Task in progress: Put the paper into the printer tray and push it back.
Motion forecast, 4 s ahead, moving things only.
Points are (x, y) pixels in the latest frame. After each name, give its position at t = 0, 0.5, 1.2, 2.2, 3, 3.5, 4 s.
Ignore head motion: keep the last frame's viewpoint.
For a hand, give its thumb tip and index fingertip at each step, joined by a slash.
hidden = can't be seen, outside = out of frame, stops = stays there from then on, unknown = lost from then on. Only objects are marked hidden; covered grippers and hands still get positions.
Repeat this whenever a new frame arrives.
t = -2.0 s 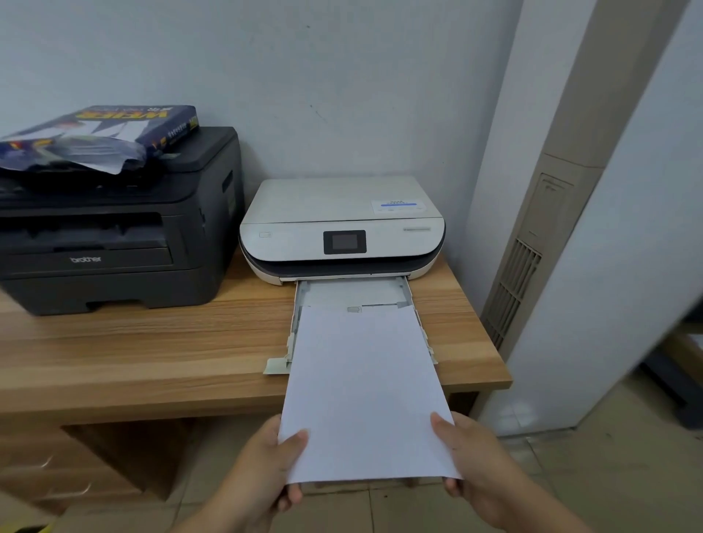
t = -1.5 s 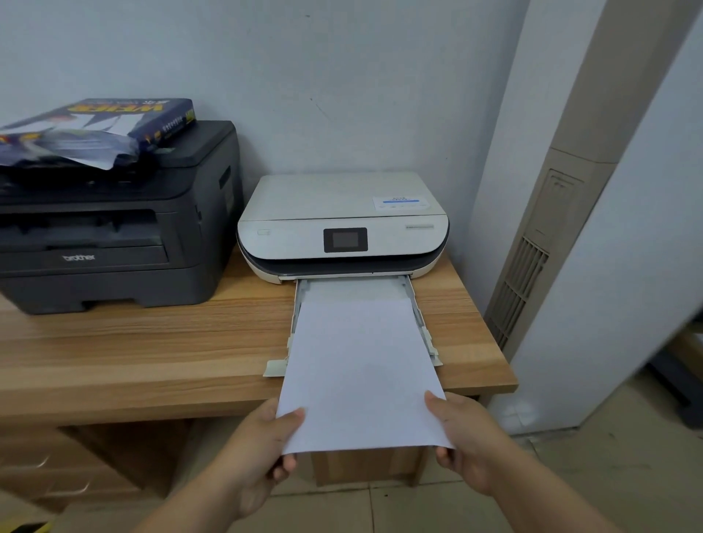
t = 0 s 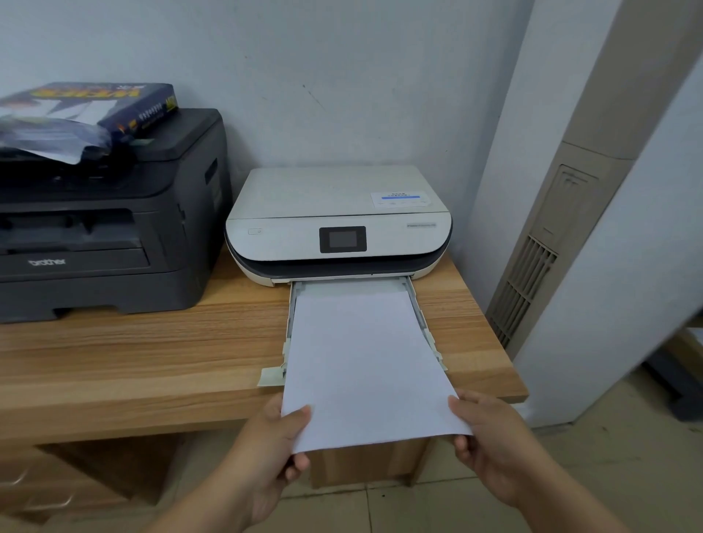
stack of white paper: (364, 364) (362, 345) (358, 327) (355, 318) stops
left hand: (308, 401)/(319, 393) (314, 382)/(323, 380) (303, 377)/(303, 356) (309, 360)/(304, 339) (302, 358)/(300, 353) (305, 351)/(295, 366) (295, 367)/(296, 367)
right hand: (447, 400)/(428, 392) (440, 374)/(428, 372) (420, 348)/(416, 346) (404, 352)/(413, 317) (404, 349)/(411, 319) (409, 346)/(411, 324) (427, 387)/(419, 362)

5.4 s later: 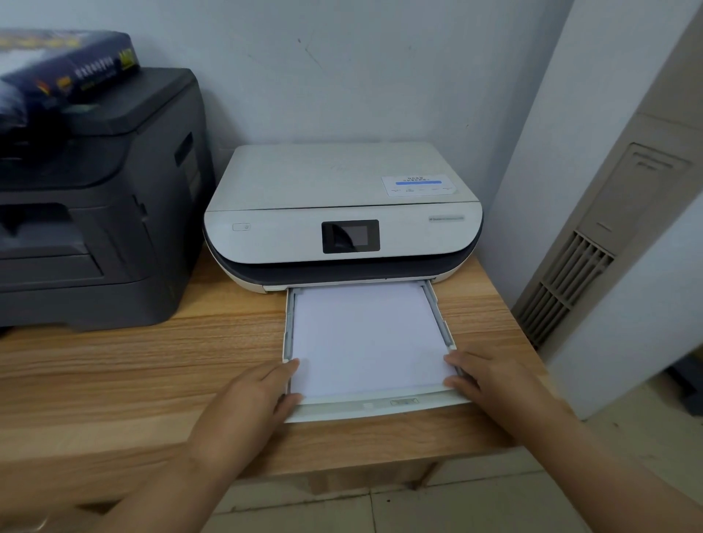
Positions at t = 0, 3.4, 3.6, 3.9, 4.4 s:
left hand: (302, 388)/(302, 348) (291, 313)/(300, 295) (288, 316)/(300, 296) (296, 309)/(292, 292) (288, 311)/(288, 292)

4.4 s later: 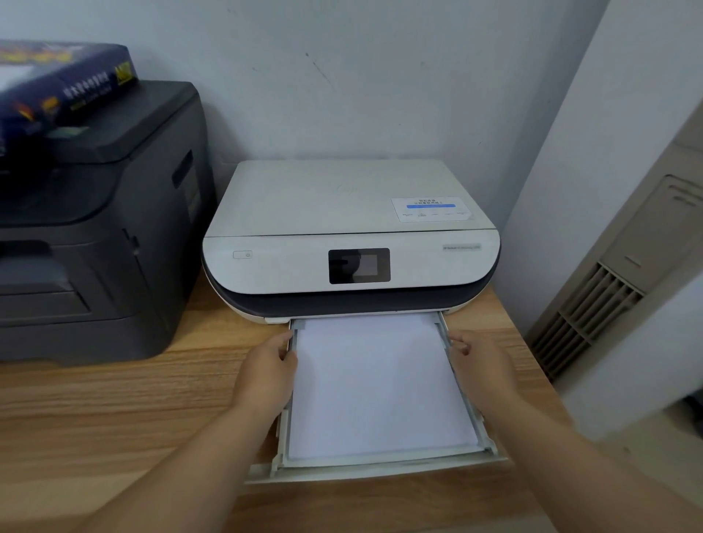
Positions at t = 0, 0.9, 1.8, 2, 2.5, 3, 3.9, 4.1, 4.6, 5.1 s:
left hand: (291, 347)/(291, 324) (284, 345)/(299, 330) (291, 376)/(287, 361) (288, 377)/(288, 360) (277, 368)/(293, 362) (277, 376)/(290, 370) (288, 394)/(305, 394) (291, 410)/(297, 382) outside/(288, 386) outside/(283, 389)
right hand: (460, 348)/(445, 333) (449, 346)/(439, 340) (453, 377)/(453, 361) (456, 375)/(454, 360) (473, 379)/(451, 373) (474, 387)/(458, 385) (469, 398)/(462, 406) (462, 404)/(454, 391) (473, 516)/(463, 389) (466, 483)/(470, 384)

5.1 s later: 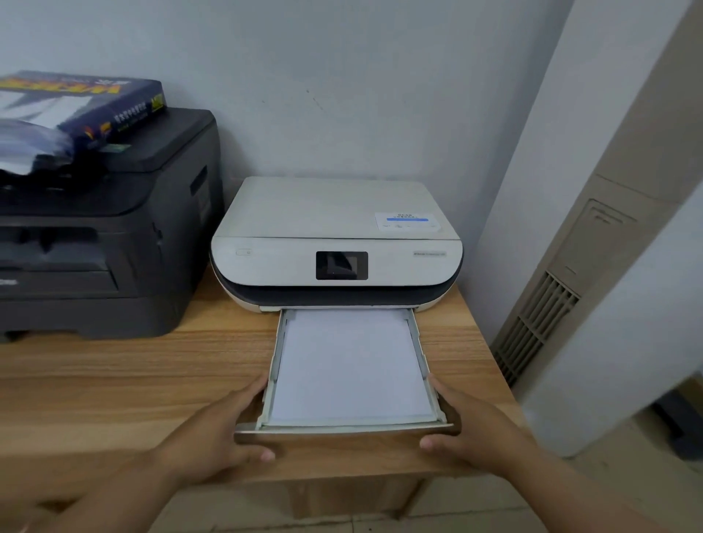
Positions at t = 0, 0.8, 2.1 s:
stack of white paper: (350, 362) (351, 356) (345, 312)
white printer paper tray: (350, 371) (351, 364) (345, 320)
left hand: (281, 461)/(271, 361) (277, 416)/(256, 349) (295, 311)/(256, 245)
right hand: (415, 438)/(427, 365) (417, 413)/(436, 350) (392, 314)/(416, 240)

